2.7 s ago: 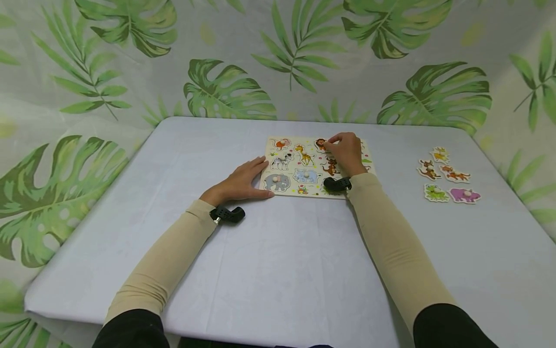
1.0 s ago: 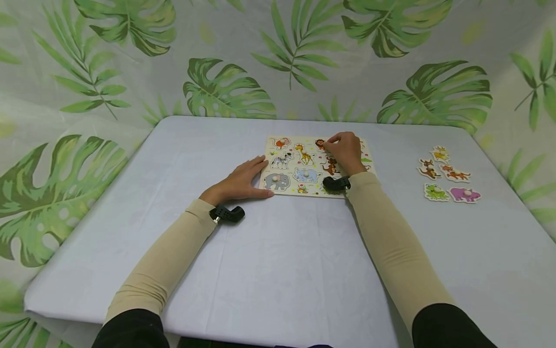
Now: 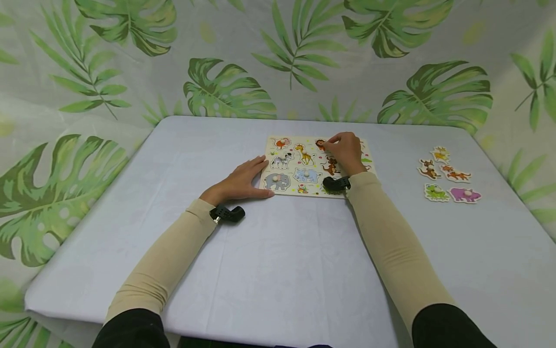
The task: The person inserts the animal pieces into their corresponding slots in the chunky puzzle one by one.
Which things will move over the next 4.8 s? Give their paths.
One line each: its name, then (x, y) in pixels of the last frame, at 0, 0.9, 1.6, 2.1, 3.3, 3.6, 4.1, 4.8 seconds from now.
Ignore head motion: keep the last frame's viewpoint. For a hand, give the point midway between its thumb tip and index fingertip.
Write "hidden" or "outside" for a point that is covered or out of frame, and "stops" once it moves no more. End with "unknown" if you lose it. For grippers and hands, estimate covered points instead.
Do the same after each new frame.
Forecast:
right hand: (329, 145) (328, 144) (337, 137) (353, 136) (391, 135) (401, 132) (421, 133) (442, 141)

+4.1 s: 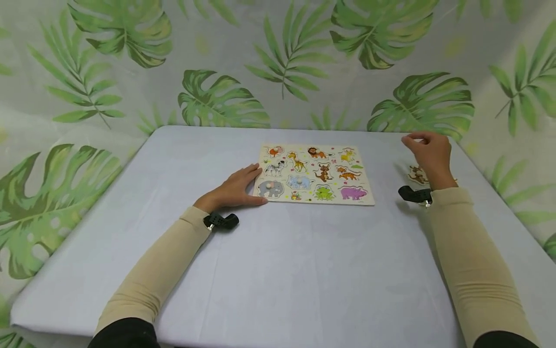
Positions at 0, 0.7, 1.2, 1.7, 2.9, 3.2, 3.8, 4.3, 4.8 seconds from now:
small yellow animal puzzle piece: (426, 160) (426, 160) (426, 160) (426, 160) (426, 159) (425, 159) (425, 151) (418, 142) (399, 137)
right hand: (407, 139) (428, 147) (430, 147) unknown

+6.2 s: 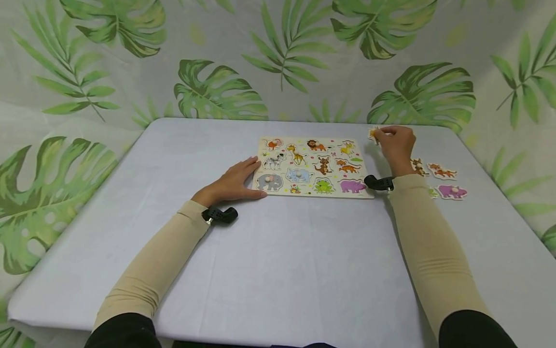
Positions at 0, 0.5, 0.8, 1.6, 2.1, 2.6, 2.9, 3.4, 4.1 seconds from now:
small yellow animal puzzle piece: (374, 134) (362, 136) (355, 139) (350, 146) stops
right hand: (379, 131) (367, 132) (359, 136) (352, 143) stops

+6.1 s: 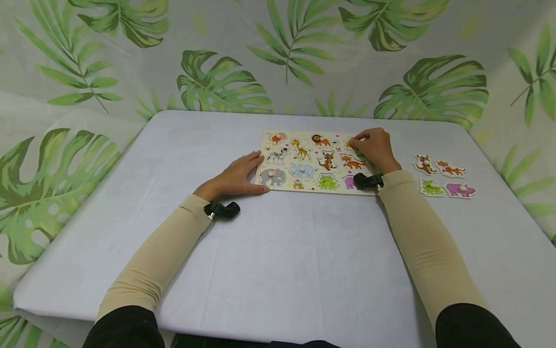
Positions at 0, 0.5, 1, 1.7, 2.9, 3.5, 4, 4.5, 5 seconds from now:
right hand: (354, 142) (354, 141) (357, 136) (375, 130) (414, 142) (420, 149) (424, 155) (426, 159) (425, 161)

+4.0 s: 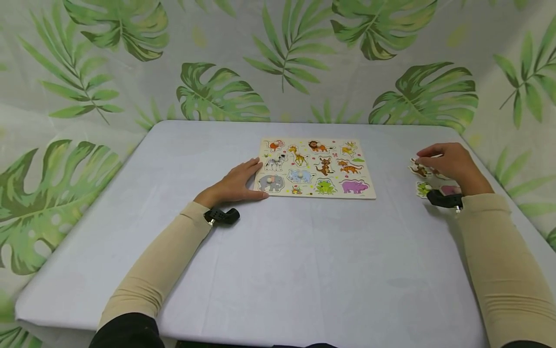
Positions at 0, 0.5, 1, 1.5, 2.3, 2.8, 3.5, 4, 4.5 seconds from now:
brown monkey puzzle piece: (420, 168) (420, 168) (420, 168) (420, 168) (420, 167) (418, 165) (411, 159) (401, 158) (391, 158)
right hand: (418, 158) (420, 162) (420, 164) (419, 164) (420, 164) (420, 161) (412, 154) (402, 153) (393, 152)

